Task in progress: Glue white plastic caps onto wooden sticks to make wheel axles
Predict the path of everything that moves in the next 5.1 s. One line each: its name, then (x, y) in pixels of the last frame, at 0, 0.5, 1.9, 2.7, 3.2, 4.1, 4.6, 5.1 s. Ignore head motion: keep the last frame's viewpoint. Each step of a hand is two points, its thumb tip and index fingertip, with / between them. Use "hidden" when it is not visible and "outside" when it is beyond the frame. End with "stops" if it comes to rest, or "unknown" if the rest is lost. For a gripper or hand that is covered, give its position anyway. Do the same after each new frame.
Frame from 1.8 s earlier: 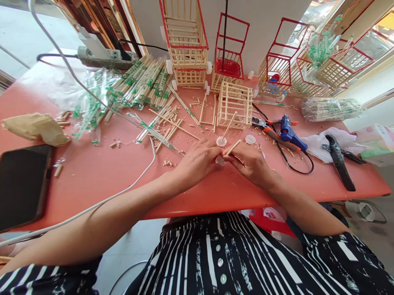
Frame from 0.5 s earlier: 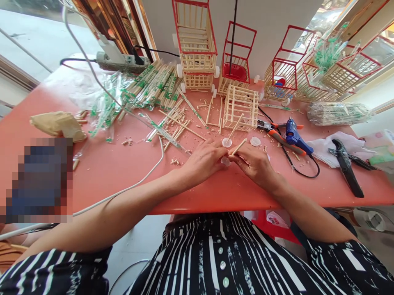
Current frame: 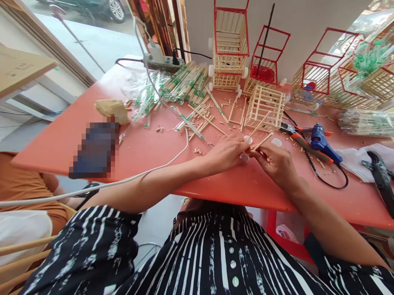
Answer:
wooden stick: (259, 145) (257, 144) (261, 145) (294, 147) (306, 138) (310, 132) (311, 130) (306, 146)
white plastic cap: (244, 157) (244, 156) (245, 156) (257, 147) (265, 146) (272, 142) (274, 140) (262, 146)
left hand: (244, 157)/(245, 157) (244, 157)/(246, 157) (247, 157)/(245, 157) (256, 153)/(264, 135) (251, 144)/(258, 139) (259, 148)/(258, 153) (245, 147)/(252, 140) (271, 151)/(270, 145)
right hand: (249, 152)/(249, 155) (249, 151)/(248, 155) (253, 152)/(250, 154) (273, 147)/(268, 148) (287, 140)/(280, 143) (303, 132)/(289, 137) (302, 132)/(288, 137) (284, 146)/(275, 147)

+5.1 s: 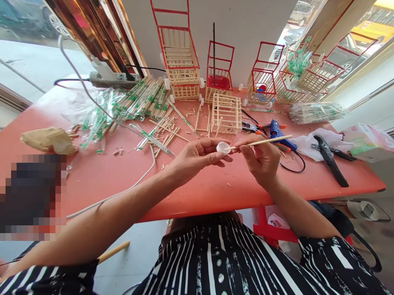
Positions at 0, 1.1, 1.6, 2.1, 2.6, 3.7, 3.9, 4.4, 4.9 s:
wooden stick: (257, 143) (250, 150) (249, 149) (247, 151) stops
left hand: (229, 153)/(231, 146) (229, 160)/(231, 147) (227, 158)/(228, 146) (227, 160)/(227, 148) stops
right hand: (240, 146)/(234, 148) (234, 152)/(230, 154) (231, 151)/(229, 151) (230, 152)/(226, 155) stops

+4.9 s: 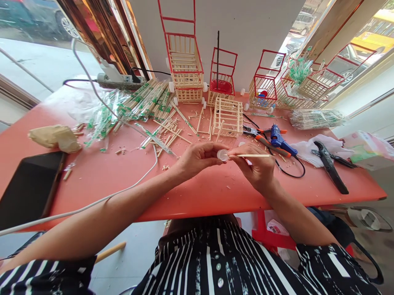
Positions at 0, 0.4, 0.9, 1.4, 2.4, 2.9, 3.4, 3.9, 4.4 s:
wooden stick: (246, 156) (246, 155) (246, 156) (245, 155) (245, 156) (258, 160) (241, 158) (237, 151) (235, 166)
white plastic cap: (223, 155) (222, 154) (223, 155) (222, 155) (223, 154) (235, 140) (233, 132) (233, 122) (229, 142)
left hand: (226, 165)/(228, 152) (227, 165)/(227, 152) (225, 165)/(228, 151) (225, 164)/(227, 151) (226, 165)/(227, 150) (225, 154)/(221, 148) (234, 168)/(240, 172) (231, 157)/(229, 161) (225, 152)/(223, 139)
right hand: (231, 156)/(227, 157) (231, 156)/(228, 158) (231, 157)/(227, 158) (230, 156)/(226, 158) (231, 157)/(226, 158) (242, 153)/(236, 148) (238, 150)/(227, 139) (239, 155)/(230, 134) (238, 172)/(231, 157)

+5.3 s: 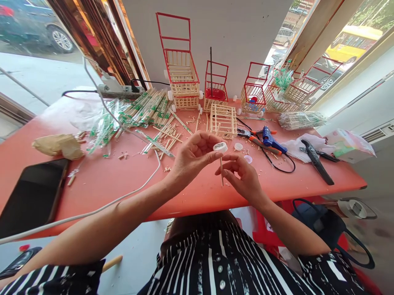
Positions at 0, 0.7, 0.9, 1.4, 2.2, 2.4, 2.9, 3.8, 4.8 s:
wooden stick: (222, 168) (224, 167) (225, 168) (225, 168) (229, 175) (232, 178) (240, 178) (225, 155) (223, 157)
white plastic cap: (220, 147) (222, 149) (223, 151) (223, 152) (224, 149) (225, 153) (223, 165) (219, 169) (220, 169)
left hand: (226, 153)/(218, 144) (226, 155)/(224, 148) (226, 156)/(225, 149) (228, 157)/(225, 151) (222, 150)/(227, 143) (223, 155)/(228, 148) (220, 170)/(226, 163) (218, 171)/(222, 167) (216, 159)/(221, 158)
right hand: (219, 169)/(221, 161) (223, 167)/(219, 169) (223, 167)/(219, 170) (223, 169)/(219, 171) (225, 170)/(225, 169) (227, 170)/(228, 164) (231, 167)/(230, 171) (221, 160)/(226, 166) (220, 162)/(224, 168)

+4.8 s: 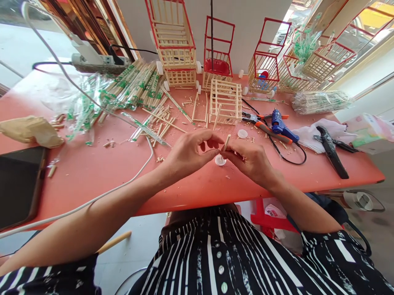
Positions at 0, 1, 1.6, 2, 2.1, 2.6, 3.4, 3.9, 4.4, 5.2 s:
blue hot glue gun: (280, 125) (280, 125) (279, 123) (283, 123) (288, 122) (306, 137) (255, 156) (252, 156) (253, 158) (252, 155)
left hand: (217, 149)/(223, 148) (228, 148)/(226, 152) stops
right hand: (221, 152)/(225, 159) (236, 147)/(235, 142) (283, 133)/(281, 124) (283, 133)/(286, 121) (287, 132)/(291, 121) (297, 147)/(286, 150) (253, 165)/(256, 173) (251, 165)/(257, 173) (252, 166)/(258, 174) (250, 164)/(254, 170)

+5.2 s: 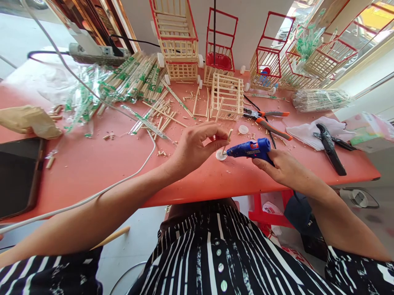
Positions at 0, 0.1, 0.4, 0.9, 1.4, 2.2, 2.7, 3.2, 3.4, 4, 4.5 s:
blue hot glue gun: (252, 150) (252, 148) (250, 143) (253, 146) (249, 158) (248, 160) (252, 153) (249, 133) (248, 129) (243, 126) (243, 126)
right hand: (250, 159)/(255, 166) (250, 157)/(254, 164) (249, 152)/(257, 157) (252, 156)/(258, 161) (248, 166)/(246, 163) (248, 168)/(245, 164) (251, 161)/(252, 164) (246, 144)/(257, 148) (244, 142)/(257, 145) (240, 137)/(251, 140) (240, 137)/(252, 140)

